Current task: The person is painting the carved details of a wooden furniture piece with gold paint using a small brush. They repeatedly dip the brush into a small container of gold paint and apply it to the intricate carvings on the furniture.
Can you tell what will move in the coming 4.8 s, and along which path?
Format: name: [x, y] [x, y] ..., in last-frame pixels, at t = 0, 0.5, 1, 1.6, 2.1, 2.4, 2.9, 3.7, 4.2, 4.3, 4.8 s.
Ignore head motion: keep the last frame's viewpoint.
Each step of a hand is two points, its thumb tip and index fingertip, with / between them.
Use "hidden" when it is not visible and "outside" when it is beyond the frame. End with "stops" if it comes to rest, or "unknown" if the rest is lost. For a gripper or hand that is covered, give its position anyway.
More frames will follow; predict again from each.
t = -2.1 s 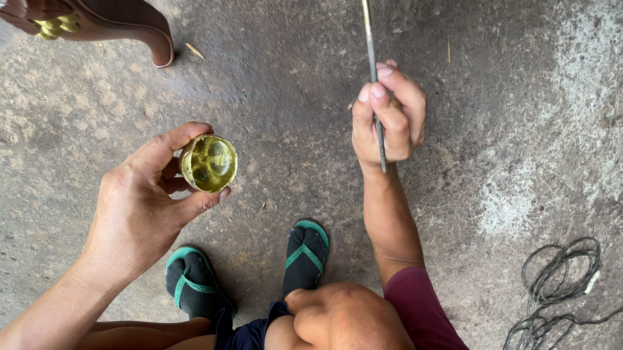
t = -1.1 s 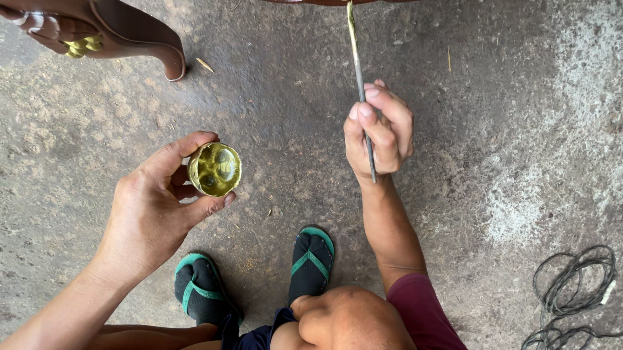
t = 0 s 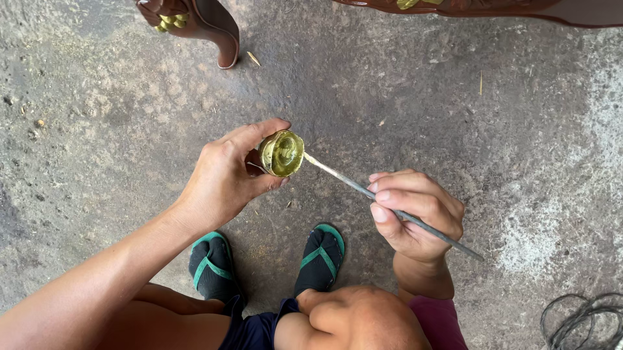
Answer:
small cup of gold paint: [282, 154] [279, 154] [284, 157] [285, 153] [282, 143] [260, 146] [242, 139] [240, 133] [293, 155] [296, 151] [306, 135]
thin grey-handled paintbrush: [391, 205] [400, 205] [348, 207] [358, 190] [394, 165] [383, 179] [392, 185] [401, 189] [417, 193] [419, 192] [432, 185]
left hand: [284, 182]/[286, 125] [285, 184]/[283, 124] [286, 185]/[287, 125] [286, 182]/[288, 121] [283, 180]/[274, 120] [296, 152]/[282, 113] [271, 139]/[259, 105] [261, 141]/[258, 96] [294, 188]/[300, 127] [297, 184]/[304, 125] [302, 167]/[316, 110]
right hand: [373, 207]/[384, 194] [384, 205]/[396, 196] [326, 190]/[331, 187] [337, 181]/[342, 177] [413, 170]/[410, 162] [407, 189]/[404, 185] [405, 193]/[400, 192] [416, 197]/[404, 186] [415, 196]/[413, 186] [416, 197]/[416, 185] [426, 191]/[438, 179]

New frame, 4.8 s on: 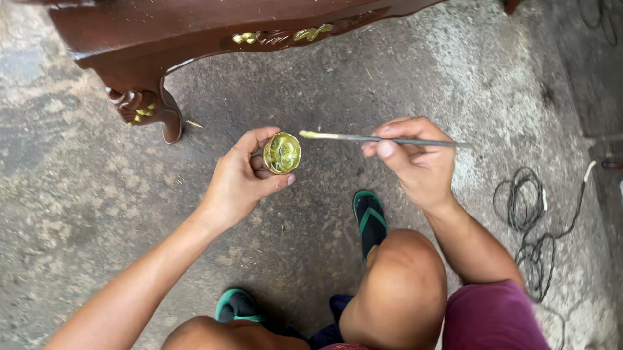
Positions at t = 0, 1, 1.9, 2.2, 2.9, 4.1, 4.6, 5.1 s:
small cup of gold paint: [281, 154] [304, 158] [297, 161] [296, 162] [294, 163] [293, 167] [289, 167] [293, 138]
thin grey-handled paintbrush: [386, 140] [399, 90] [393, 92] [406, 91] [403, 105] [412, 89] [405, 89] [367, 94]
left hand: [290, 178]/[280, 133] [326, 179]/[294, 141] [319, 180]/[286, 143] [317, 182]/[285, 144] [314, 183]/[281, 146] [311, 186]/[282, 149] [308, 175]/[278, 135] [303, 163]/[282, 148]
right hand: [384, 145]/[387, 134] [408, 93]/[410, 92] [409, 95]/[411, 96] [419, 91]/[420, 93] [410, 109]/[415, 103] [429, 86]/[424, 89] [432, 93]/[433, 94] [449, 125]/[423, 120]

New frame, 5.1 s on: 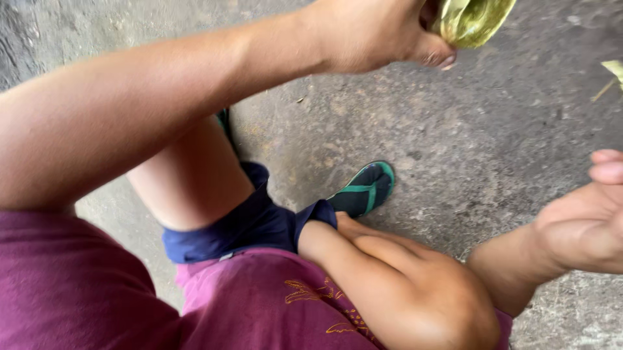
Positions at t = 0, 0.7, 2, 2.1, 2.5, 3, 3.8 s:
small cup of gold paint: [475, 17] [493, 74] [503, 94] [504, 94] [519, 89] [522, 80] [512, 76]
thin grey-handled paintbrush: [615, 70] [617, 218] [607, 169] [604, 166] outside outside outside
left hand: [444, 62]/[444, 19] [469, 113]/[527, 35] [476, 131]/[535, 58] [477, 132]/[535, 57] [493, 133]/[550, 52] [496, 130]/[549, 41] [492, 122]/[543, 35]
right hand: outside/[617, 173] [610, 214]/outside [612, 168]/[615, 166] [613, 170]/[613, 166] outside outside outside

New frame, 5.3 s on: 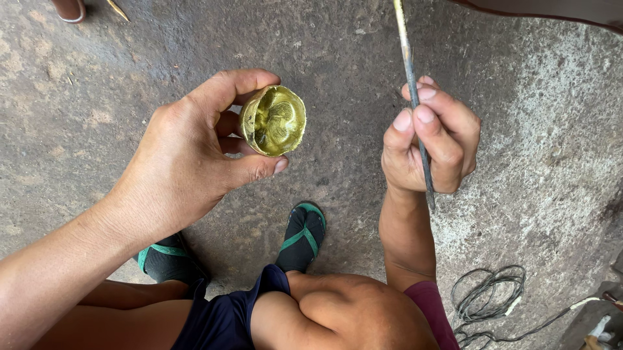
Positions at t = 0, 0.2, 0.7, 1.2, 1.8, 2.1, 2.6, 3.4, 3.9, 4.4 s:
small cup of gold paint: [274, 121] [272, 120] [269, 121] [269, 121] [268, 122] [273, 119] [287, 122] [288, 117] [282, 112] [280, 112]
thin grey-handled paintbrush: [415, 100] [410, 98] [415, 96] [419, 100] [421, 103] [443, 151] [392, 198] [454, 147] [438, 103] [423, 103]
left hand: [282, 163]/[273, 81] [281, 164]/[271, 80] [278, 165]/[268, 82] [278, 165]/[269, 83] [279, 165]/[270, 83] [278, 157]/[272, 78] [288, 155]/[290, 84] [288, 154]/[285, 73] [287, 152]/[281, 68] [285, 150]/[281, 68]
right hand: [406, 108]/[421, 102] [399, 108]/[415, 102] [406, 106]/[421, 100] [410, 108]/[424, 100] [415, 118]/[430, 113] [447, 169]/[462, 158] [362, 173]/[380, 171] [467, 152]/[469, 147] [429, 115]/[450, 114] [415, 116]/[430, 117]

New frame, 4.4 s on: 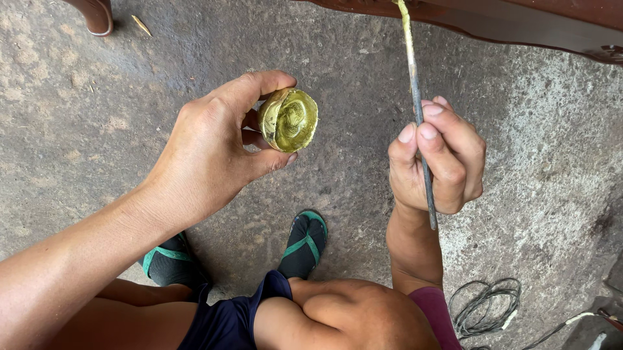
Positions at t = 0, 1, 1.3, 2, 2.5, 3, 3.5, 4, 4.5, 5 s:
small cup of gold paint: [288, 120] [285, 121] [286, 120] [282, 118] [279, 116] [298, 117] [301, 121] [295, 114] [291, 114] [289, 113]
thin grey-handled paintbrush: [419, 113] [412, 111] [443, 110] [458, 89] [459, 84] [392, 189] [389, 173] [445, 131] [433, 110] [427, 110]
left hand: [291, 155]/[289, 80] [289, 157]/[287, 83] [288, 156]/[287, 80] [285, 153]/[285, 80] [285, 153]/[283, 80] [295, 149]/[301, 81] [297, 152]/[308, 85] [293, 149]/[296, 77] stops
right hand: [412, 124]/[426, 125] [407, 120]/[419, 120] [442, 127]/[459, 125] [457, 105]/[474, 104] [461, 105]/[477, 100] [372, 172]/[391, 168] [360, 153]/[378, 150] [444, 143]/[461, 139] [423, 115]/[441, 116] [418, 120]/[434, 121]

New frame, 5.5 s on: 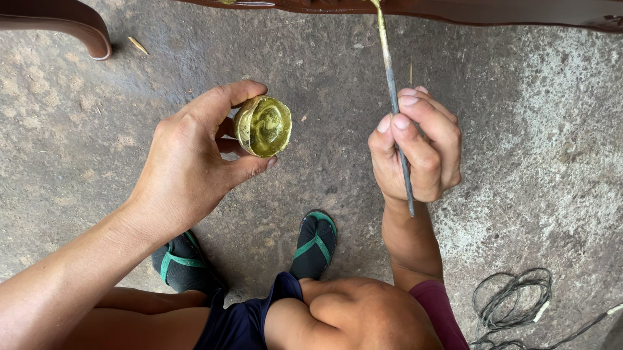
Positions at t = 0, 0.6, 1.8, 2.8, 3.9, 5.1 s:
small cup of gold paint: [263, 126] [264, 127] [261, 126] [271, 133] [269, 132] [274, 135]
thin grey-handled paintbrush: [395, 106] [396, 111] [418, 104] [425, 126] [431, 123] [356, 199]
right hand: [389, 116]/[400, 120] [391, 116]/[401, 118] [417, 119]/[434, 116] [421, 126]/[435, 122] [419, 101]/[435, 105] [331, 180]/[343, 179]

